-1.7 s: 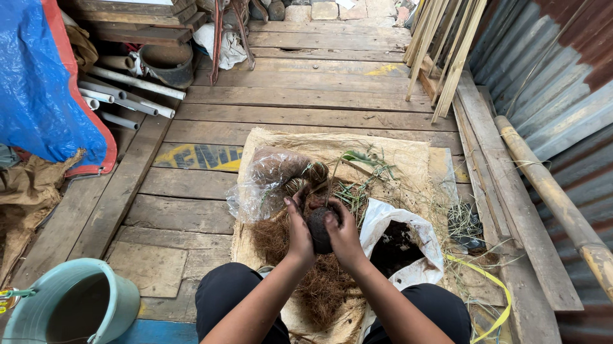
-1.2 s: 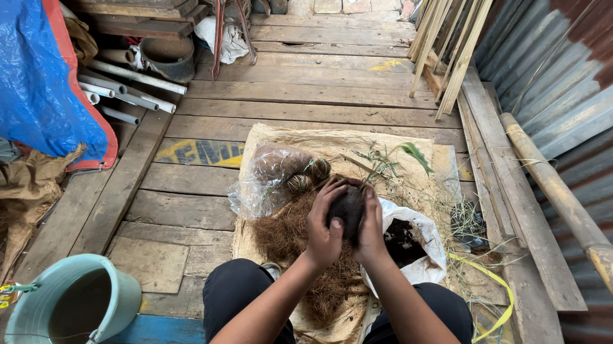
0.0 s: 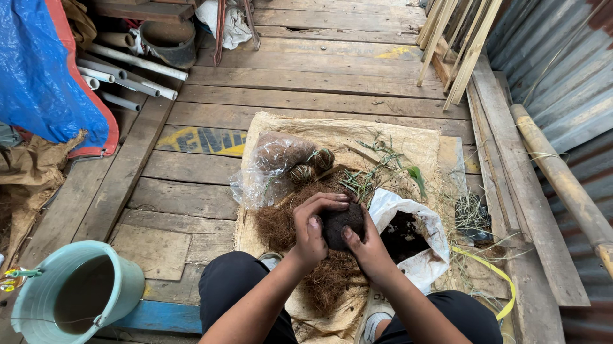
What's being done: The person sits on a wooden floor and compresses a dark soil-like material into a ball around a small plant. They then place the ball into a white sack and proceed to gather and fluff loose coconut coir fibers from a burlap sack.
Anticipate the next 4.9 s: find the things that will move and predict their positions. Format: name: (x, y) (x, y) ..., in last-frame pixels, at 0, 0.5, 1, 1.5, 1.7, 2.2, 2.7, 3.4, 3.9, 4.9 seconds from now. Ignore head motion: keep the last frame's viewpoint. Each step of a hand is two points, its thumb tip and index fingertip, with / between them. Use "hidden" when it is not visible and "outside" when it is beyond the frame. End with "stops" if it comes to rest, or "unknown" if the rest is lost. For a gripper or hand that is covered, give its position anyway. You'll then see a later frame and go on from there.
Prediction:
dark soil ball with small plant: (343, 226) (359, 217) (378, 219) (366, 228) (354, 230) (353, 218) (349, 210) (348, 217) (346, 215) (349, 222)
left hand: (313, 217)/(343, 206) (336, 223)/(352, 197) (374, 264)/(363, 202) (367, 253)/(361, 208) (365, 257)/(346, 207) (362, 247)/(350, 198) (360, 243)/(343, 185) (360, 241)/(348, 191) (357, 239)/(345, 187) (358, 251)/(347, 199)
right hand: (348, 229)/(351, 203) (361, 219)/(368, 192) (377, 228)/(382, 191) (363, 245)/(372, 190) (371, 247)/(365, 194) (362, 225)/(365, 196) (370, 215)/(365, 193) (380, 208)/(357, 198) (366, 213)/(361, 198) (377, 214)/(357, 203)

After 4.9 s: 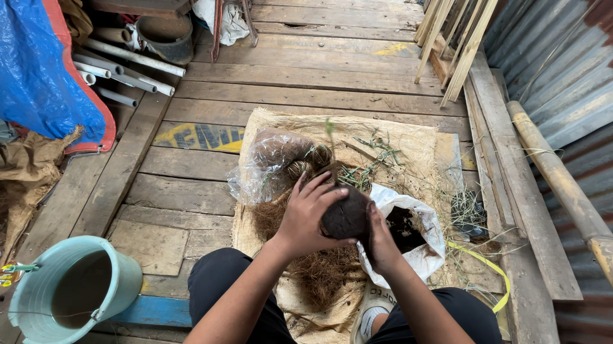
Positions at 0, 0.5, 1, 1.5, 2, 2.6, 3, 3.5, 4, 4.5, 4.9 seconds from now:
dark soil ball with small plant: (346, 214) (350, 208) (348, 210) (373, 203) (452, 177) (401, 221) (395, 231) (388, 232) stops
left hand: (355, 243)/(344, 191) (359, 240)/(345, 190) (360, 237)/(342, 195) (341, 232)/(326, 178) (297, 185)/(341, 182) (311, 160)/(343, 169) (310, 164)/(342, 173) (312, 163)/(342, 170) (283, 173)/(313, 174) (222, 180)/(253, 180) (201, 188)/(234, 183)
right hand: (374, 206)/(355, 195) (370, 210)/(363, 187) (389, 215)/(360, 186) (371, 217)/(387, 183) (448, 189)/(465, 162) (388, 234)/(406, 216) (384, 243)/(399, 222) (412, 245)/(416, 240) (419, 211)/(421, 210) (334, 199)/(338, 201) (300, 201)/(308, 191)

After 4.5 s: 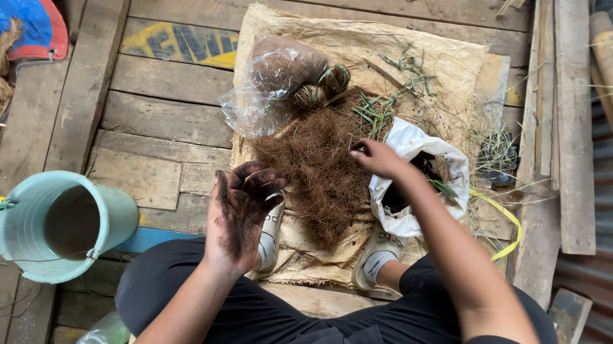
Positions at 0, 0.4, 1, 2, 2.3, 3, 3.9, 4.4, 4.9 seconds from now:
clump of brown coconut coir: hidden hidden (283, 159) (391, 94) (376, 124) (368, 148) (367, 149) (371, 139) (366, 140)
left hand: (217, 173)/(257, 167) (190, 181)/(232, 174) (177, 184)/(217, 177) (287, 129)/(281, 118) (351, 141)/(318, 114) (378, 174)/(338, 124) (374, 177)/(336, 129) (368, 172)/(339, 125) (365, 172)/(338, 124)
right hand: (351, 156)/(354, 155) (309, 148)/(319, 135) (262, 167)/(278, 141) (419, 98)/(395, 93) (473, 125)/(422, 84) (404, 151)/(413, 127) (405, 153)/(410, 126) (376, 160)/(427, 111) (400, 151)/(403, 135)

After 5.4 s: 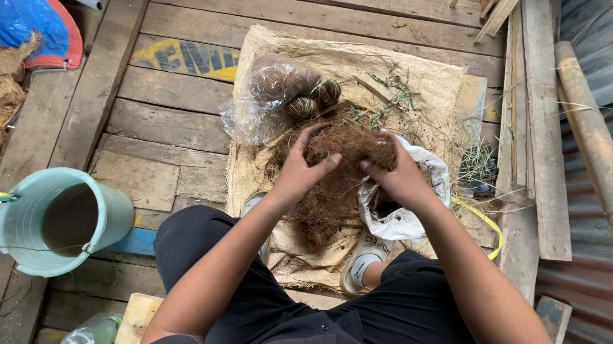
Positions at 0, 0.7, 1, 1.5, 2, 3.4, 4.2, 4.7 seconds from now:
clump of brown coconut coir: (349, 147) (324, 140) (306, 132) (342, 143) (344, 143) (359, 140) (338, 138) (357, 148)
left hand: (339, 160)/(326, 133) (262, 109)/(256, 104) (229, 104)/(219, 101) (309, 126)/(305, 114) (342, 161)/(316, 130) (334, 155)/(310, 117) (339, 157)/(330, 150) (348, 170)/(329, 133)
right hand: (364, 168)/(376, 139) (388, 147)/(390, 137) (393, 139)/(398, 134) (360, 158)/(372, 143) (346, 150)/(364, 132) (373, 144)/(379, 126) (355, 157)/(366, 134) (373, 151)/(380, 138)

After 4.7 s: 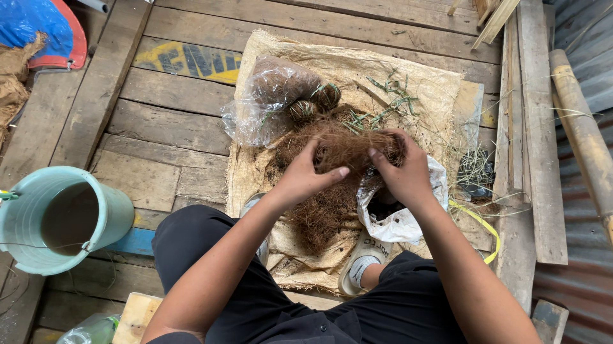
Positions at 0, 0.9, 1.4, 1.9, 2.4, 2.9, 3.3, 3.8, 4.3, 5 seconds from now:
clump of brown coconut coir: (354, 150) (348, 152) (347, 152) (342, 157) (342, 173) (342, 149) (339, 167) (359, 130) (333, 144) (339, 155)
left hand: (346, 171)/(327, 134) (330, 163)/(336, 138) (336, 157)/(336, 140) (334, 164)/(340, 146) (333, 179)/(337, 147) (344, 164)/(331, 139) (335, 179)/(337, 147) (335, 158)/(300, 128) (324, 155)/(318, 134) (343, 164)/(329, 133)
right hand: (370, 152)/(377, 140) (351, 168)/(369, 133) (347, 171)/(359, 141) (342, 171)/(359, 137) (347, 179)/(345, 157) (352, 151)/(364, 139) (346, 182)/(341, 148) (379, 139)/(395, 119) (353, 165)/(385, 111) (347, 164)/(357, 140)

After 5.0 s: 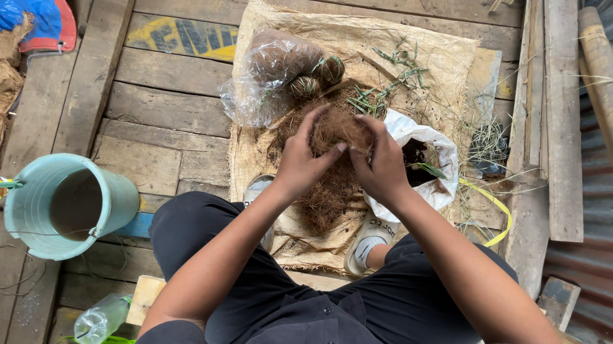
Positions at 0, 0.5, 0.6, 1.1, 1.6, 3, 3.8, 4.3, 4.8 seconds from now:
clump of brown coconut coir: (341, 134) (337, 155) (337, 159) (340, 146) (330, 153) (328, 148) (336, 135) (337, 132) (352, 120)
left hand: (344, 145)/(330, 110) (329, 167)/(333, 108) (331, 170)/(334, 110) (324, 150)/(333, 126) (324, 160)/(319, 142) (325, 149)/(318, 133) (325, 145)/(327, 120) (329, 146)/(329, 131) (341, 149)/(294, 87)
right hand: (350, 144)/(361, 117) (344, 165)/(345, 132) (343, 170)/(342, 140) (341, 154)/(357, 122) (342, 154)/(340, 142) (338, 166)/(337, 134) (340, 152)/(350, 122) (338, 150)/(351, 124) (367, 140)/(372, 117)

